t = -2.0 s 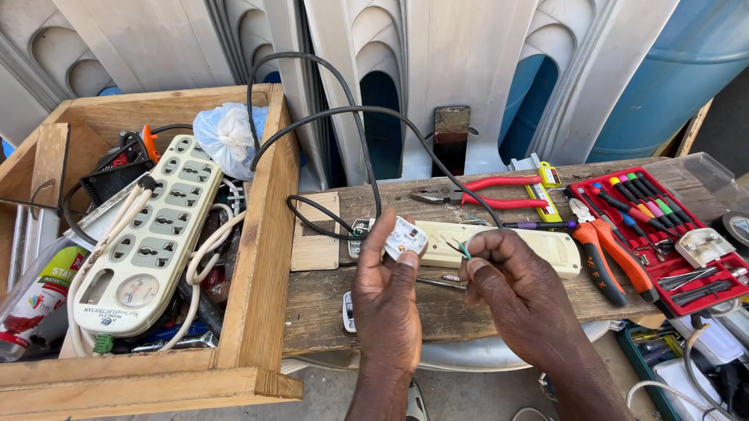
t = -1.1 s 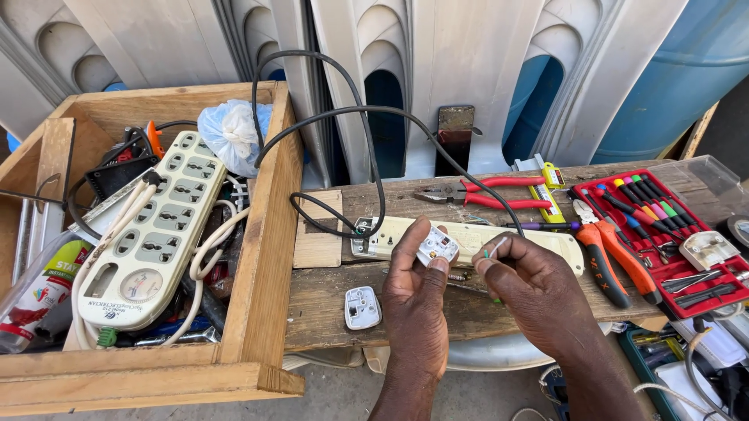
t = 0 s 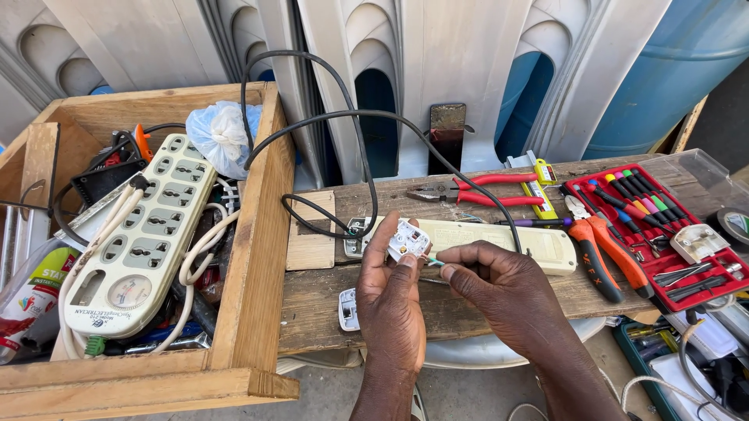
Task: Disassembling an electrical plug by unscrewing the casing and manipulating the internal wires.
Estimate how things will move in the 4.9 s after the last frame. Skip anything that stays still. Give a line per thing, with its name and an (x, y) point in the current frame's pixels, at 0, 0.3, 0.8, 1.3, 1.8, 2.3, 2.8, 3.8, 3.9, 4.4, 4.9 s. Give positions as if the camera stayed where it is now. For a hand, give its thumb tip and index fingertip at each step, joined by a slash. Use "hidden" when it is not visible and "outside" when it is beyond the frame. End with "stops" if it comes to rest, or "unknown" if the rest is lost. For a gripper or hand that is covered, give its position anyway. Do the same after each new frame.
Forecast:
left hand: (411, 255)/(392, 216) (408, 254)/(391, 217) (408, 256)/(391, 218) (404, 254)/(386, 216) (403, 253)/(387, 215) (408, 255)/(386, 213) (419, 258)/(397, 216) stops
right hand: (444, 271)/(437, 259) (451, 282)/(443, 250) (445, 270)/(448, 263) (459, 278)/(441, 269) (445, 269)/(439, 258) (441, 260)/(440, 258) (437, 263)/(437, 259) (437, 267)/(438, 239) (436, 266)/(441, 237) (438, 268)/(446, 248) (443, 267)/(444, 272)

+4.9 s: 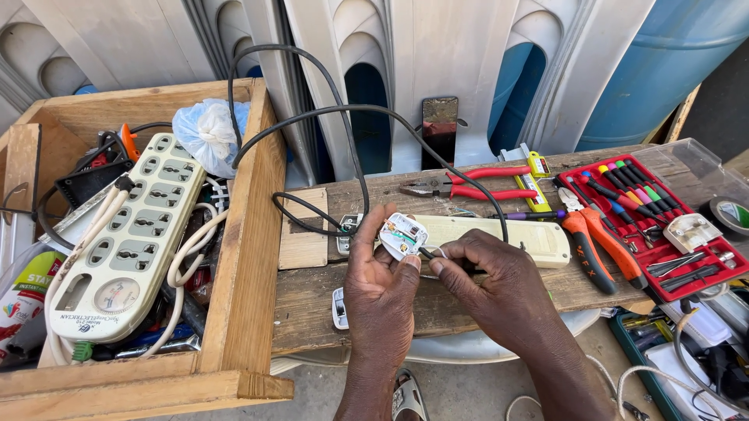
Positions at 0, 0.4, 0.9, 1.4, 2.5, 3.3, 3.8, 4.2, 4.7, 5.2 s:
white three-pin plug body: (403, 235) (400, 237) (388, 241) (374, 242) (395, 244) (397, 241) (400, 239) (392, 243) (378, 243) (370, 255)
purple and black precision screwdriver: (522, 215) (522, 215) (522, 215) (522, 215) (516, 209) (453, 268) (458, 269) (454, 270) (461, 255) (443, 256)
left hand: (415, 258)/(383, 209) (411, 260)/(378, 210) (385, 252)/(362, 219) (373, 248)/(339, 220) (389, 247)/(367, 214) (392, 249)/(371, 210) (397, 258)/(379, 209) (390, 252)/(379, 217) (367, 252)/(359, 215) (359, 256)/(354, 231)
right hand: (436, 262)/(437, 268) (432, 263)/(424, 261) (453, 244)/(447, 232) (462, 245)/(461, 248) (528, 206)/(521, 207) (422, 282)/(454, 297) (430, 283)/(466, 295) (424, 288)/(438, 288) (480, 264)/(458, 242) (464, 254)/(451, 244)

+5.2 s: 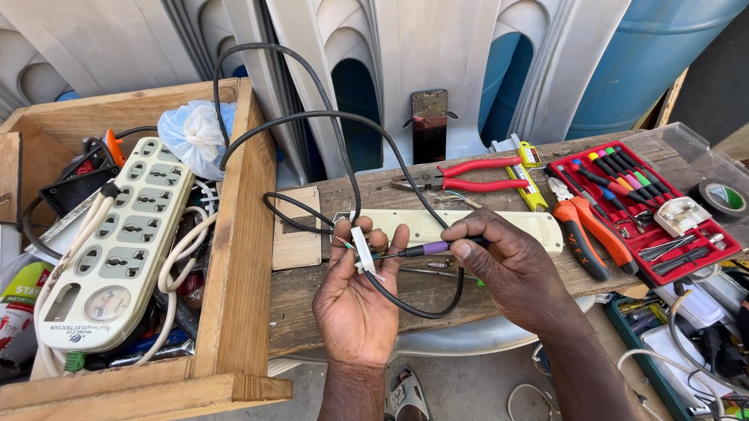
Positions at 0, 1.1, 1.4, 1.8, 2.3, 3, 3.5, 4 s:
black power cable: (335, 113) (336, 122) (337, 122) (338, 121) (337, 122) (338, 128) stops
purple and black precision screwdriver: (435, 248) (428, 252) (429, 255) (429, 260) (426, 269) stops
right hand: (457, 246)/(444, 236) (448, 248)/(437, 243) (449, 252)/(436, 244) (445, 262)/(433, 248) (440, 268)/(439, 272) (431, 272)/(424, 270) (420, 278)/(429, 262) (423, 268)/(422, 265)

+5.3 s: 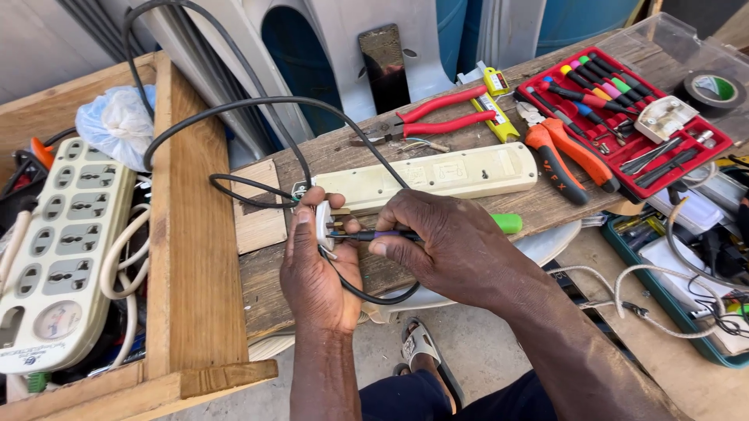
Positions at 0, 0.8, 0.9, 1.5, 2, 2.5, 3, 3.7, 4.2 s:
purple and black precision screwdriver: (379, 235) (367, 243) (367, 241) (371, 242) (405, 239) (390, 234) (378, 237) (363, 244) (368, 243)
right hand: (377, 243)/(389, 236) (367, 244)/(357, 227) (367, 245)/(355, 228) (368, 249)/(382, 254) (397, 252)/(391, 237) (380, 247)/(379, 230) (378, 241)/(376, 231) (371, 249)/(354, 231) (371, 246)/(372, 232)

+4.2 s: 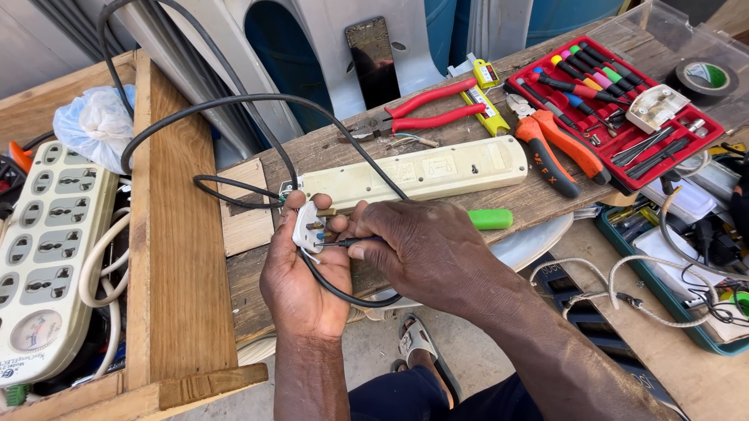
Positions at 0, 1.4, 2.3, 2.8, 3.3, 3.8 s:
white three-pin plug body: (309, 227) (320, 226) (324, 227) (329, 219) (329, 215) (325, 206)
purple and black precision screwdriver: (355, 242) (364, 241) (378, 241) (379, 234) (398, 230) (393, 237)
left hand: (289, 216)/(300, 197) (304, 213)/(314, 197) (310, 215)/(317, 197) (295, 215)/(317, 189) (308, 226)/(313, 187) (332, 232)/(301, 179)
right hand: (357, 245)/(358, 231) (364, 246)/(367, 234) (362, 244)/(372, 242) (364, 222)/(377, 236) (371, 237)/(378, 226) (367, 256)/(366, 236)

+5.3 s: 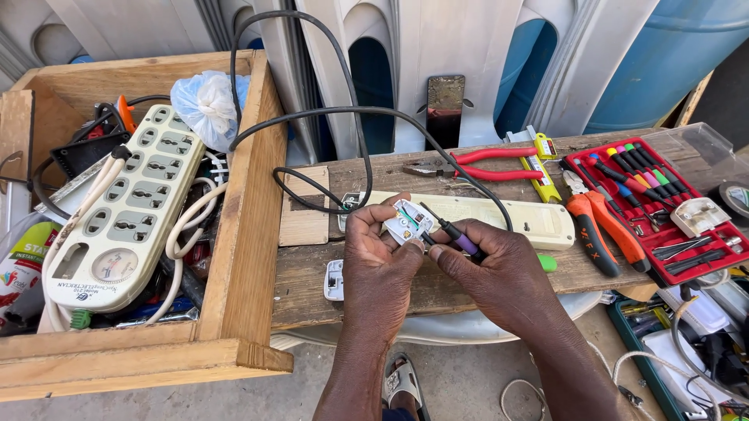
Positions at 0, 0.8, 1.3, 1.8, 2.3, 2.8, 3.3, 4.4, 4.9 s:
white three-pin plug body: (411, 223) (454, 230) (438, 242) (431, 245) (429, 245) (428, 245) stops
purple and black precision screwdriver: (463, 242) (513, 238) (490, 242) (479, 247) (473, 248) stops
left hand: (417, 245)/(391, 213) (449, 238)/(438, 221) (424, 236)/(428, 227) (413, 244)/(417, 238) (412, 255)/(419, 247) (415, 267)/(418, 255) (408, 264)/(411, 260) (416, 265)/(414, 269) (413, 262)/(419, 295)
right hand: (439, 248)/(435, 239) (482, 249)/(478, 238) (466, 253)/(459, 252) (459, 256)/(464, 269) (456, 252)/(462, 268) stops

